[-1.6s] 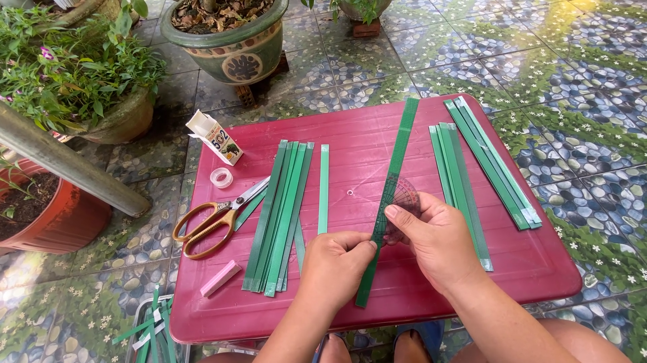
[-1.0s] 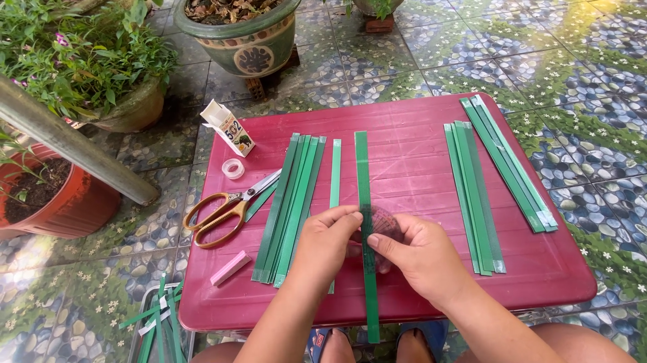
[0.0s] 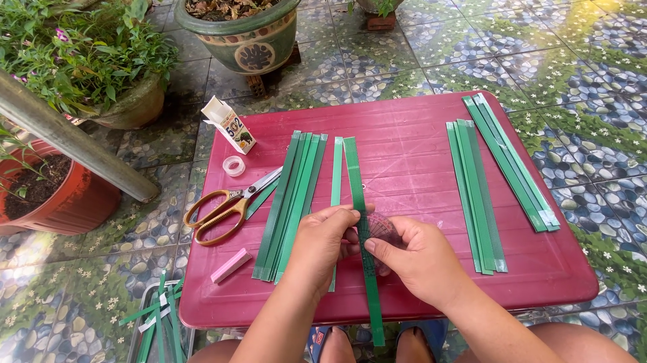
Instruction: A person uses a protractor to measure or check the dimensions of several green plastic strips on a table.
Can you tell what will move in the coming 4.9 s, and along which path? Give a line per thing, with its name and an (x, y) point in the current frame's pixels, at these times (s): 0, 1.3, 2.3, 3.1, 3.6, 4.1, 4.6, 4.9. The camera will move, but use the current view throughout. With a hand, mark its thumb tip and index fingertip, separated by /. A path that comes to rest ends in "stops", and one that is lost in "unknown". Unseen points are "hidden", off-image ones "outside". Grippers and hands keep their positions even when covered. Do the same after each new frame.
clear plastic protractor: (380, 243) (430, 194) (419, 204) (418, 205) (410, 221) (426, 211) (484, 201) (473, 197)
green plastic strip: (364, 238) (390, 266) (390, 265) (390, 267) (373, 254) (426, 206) (481, 197) (474, 193)
left hand: (355, 214)/(371, 207) (388, 246)/(397, 259) (386, 245)/(378, 262) (387, 245)/(380, 262) (369, 226)/(380, 220) (349, 215)/(344, 208) (339, 234)/(322, 233) (327, 231)/(319, 227)
right hand: (367, 242)/(368, 245) (422, 195)/(419, 188) (408, 203)/(404, 199) (407, 204)/(406, 200) (409, 204)/(400, 208) (436, 203)/(421, 212) (494, 185)/(476, 194) (485, 180)/(467, 190)

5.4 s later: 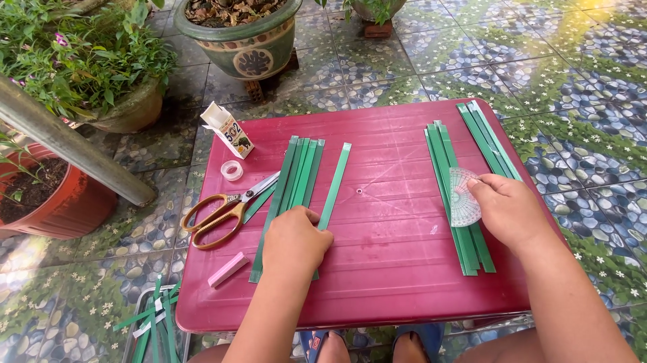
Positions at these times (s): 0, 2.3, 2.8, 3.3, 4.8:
clear plastic protractor: (464, 198) hidden hidden hidden (385, 232)
light green plastic strip: (328, 210) (301, 195) (303, 199) (310, 200) (373, 163)
left hand: (318, 237)/(317, 223) (308, 201)/(310, 212) (310, 206)/(314, 216) (323, 210)/(330, 217) (369, 225)/(376, 216)
right hand: (474, 182)/(463, 190) (642, 285)/(645, 305) unknown

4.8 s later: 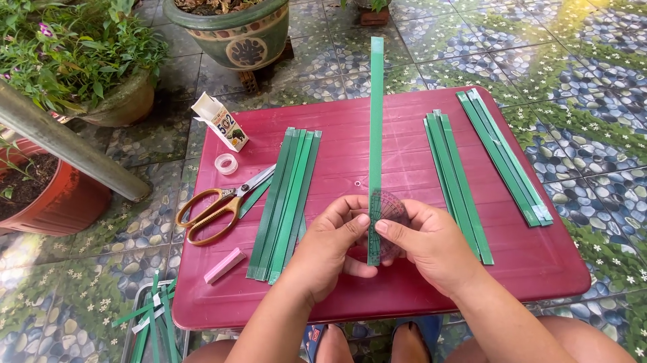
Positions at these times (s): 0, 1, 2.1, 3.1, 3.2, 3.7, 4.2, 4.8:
clear plastic protractor: (387, 225) (387, 226) (376, 237) (374, 238) (379, 237) (408, 205) stops
light green plastic strip: (375, 153) (374, 153) (350, 167) (345, 164) (340, 165) (392, 192) (394, 196) (393, 198)
left hand: (371, 218)/(378, 208) (369, 218)/(375, 208) (352, 216)/(371, 204) (348, 215)/(368, 206) (347, 214)/(366, 207) (370, 243)/(367, 249) (373, 244)/(368, 261) (375, 245)/(385, 259)
right hand: (379, 224)/(372, 219) (375, 225)/(368, 221) (363, 239)/(364, 241) (365, 238)/(362, 240) (369, 234)/(364, 232) (400, 203)/(396, 198) (397, 203)/(392, 198) (394, 204)/(391, 200)

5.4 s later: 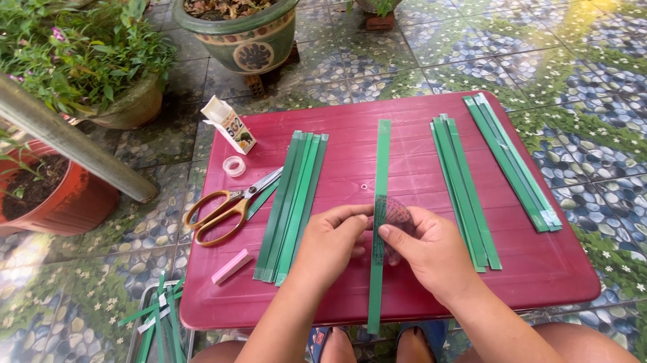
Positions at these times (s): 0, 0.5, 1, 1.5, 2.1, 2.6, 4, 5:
clear plastic protractor: (392, 229) (379, 244) (378, 246) (402, 226) (424, 200) (416, 207) (406, 214) (481, 193)
light green plastic strip: (379, 225) (364, 237) (362, 239) (359, 244) (384, 263) (385, 264) (380, 243) (463, 193)
left hand: (364, 220)/(380, 212) (360, 217)/(379, 209) (357, 217)/(377, 212) (355, 219)/(375, 215) (384, 245)/(401, 255) (385, 245)/(401, 258) (386, 235)/(389, 220) (306, 227)/(285, 211)
right hand: (382, 227)/(376, 224) (367, 241)/(365, 243) (366, 244)/(363, 243) (392, 223)/(389, 223) (416, 199)/(416, 193) (407, 204)/(405, 202) (409, 205)/(397, 210) (492, 175)/(481, 187)

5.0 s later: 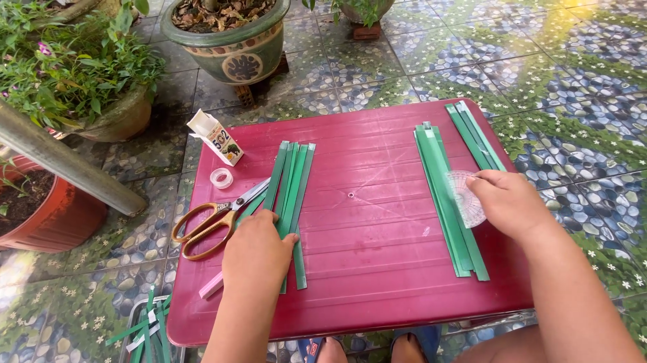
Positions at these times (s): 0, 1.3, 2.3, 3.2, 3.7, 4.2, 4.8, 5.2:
clear plastic protractor: (466, 199) (385, 236) (386, 227) (383, 230) (382, 232) (381, 233) (383, 235) (373, 247)
dark green plastic strip: hidden (344, 185) (372, 169) (365, 165) (366, 164) (366, 164) (365, 166) (344, 175)
left hand: (295, 237)/(274, 222) (343, 217)/(340, 205) (361, 224)/(365, 215) (364, 225)/(366, 215) (363, 224)/(364, 214) (364, 224)/(366, 213) (358, 222)/(365, 213) (352, 221)/(363, 208)
right hand: (475, 181)/(466, 193) (376, 229)/(372, 227) (377, 221)/(372, 223) (375, 224)/(365, 216) (373, 226)/(364, 219) (373, 226)/(364, 220) (371, 229)/(364, 222) (363, 244)/(359, 239)

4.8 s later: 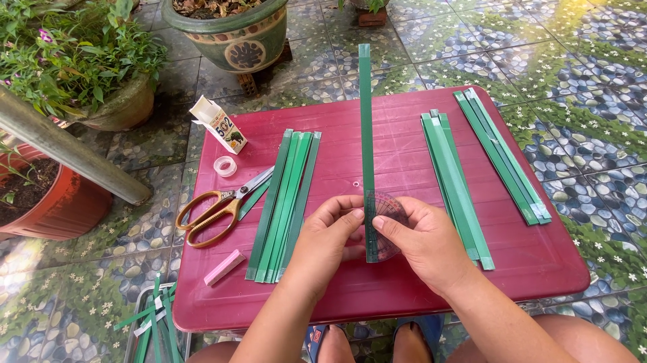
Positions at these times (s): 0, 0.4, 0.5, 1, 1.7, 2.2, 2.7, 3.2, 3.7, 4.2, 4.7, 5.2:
clear plastic protractor: (385, 226) (375, 237) (375, 237) (374, 237) (374, 238) (413, 198) (405, 203) (397, 211) (370, 241) (371, 243) (375, 236) (416, 196)
dark green plastic strip: (368, 155) (346, 164) (345, 163) (344, 162) (342, 163) (385, 188) (392, 197) (384, 208) (352, 238) (353, 238) (347, 239) (379, 264)
left hand: (361, 213)/(367, 204) (355, 211)/(365, 199) (353, 212)/(364, 198) (353, 213)/(363, 199) (353, 211)/(363, 199) (373, 234)/(383, 229) (376, 240)/(395, 241) (362, 225)/(378, 212) (348, 217)/(369, 206) (345, 218)/(369, 208) (339, 216)/(363, 207) (378, 242)/(402, 246)
right hand: (374, 219)/(366, 212) (365, 235)/(361, 229) (363, 235)/(359, 229) (363, 234)/(357, 228) (364, 235)/(360, 230) (408, 192)/(406, 185) (397, 197)/(390, 195) (387, 208)/(380, 207) (357, 237)/(350, 238) (357, 237)/(351, 240) (367, 232)/(359, 228) (410, 192)/(407, 184)

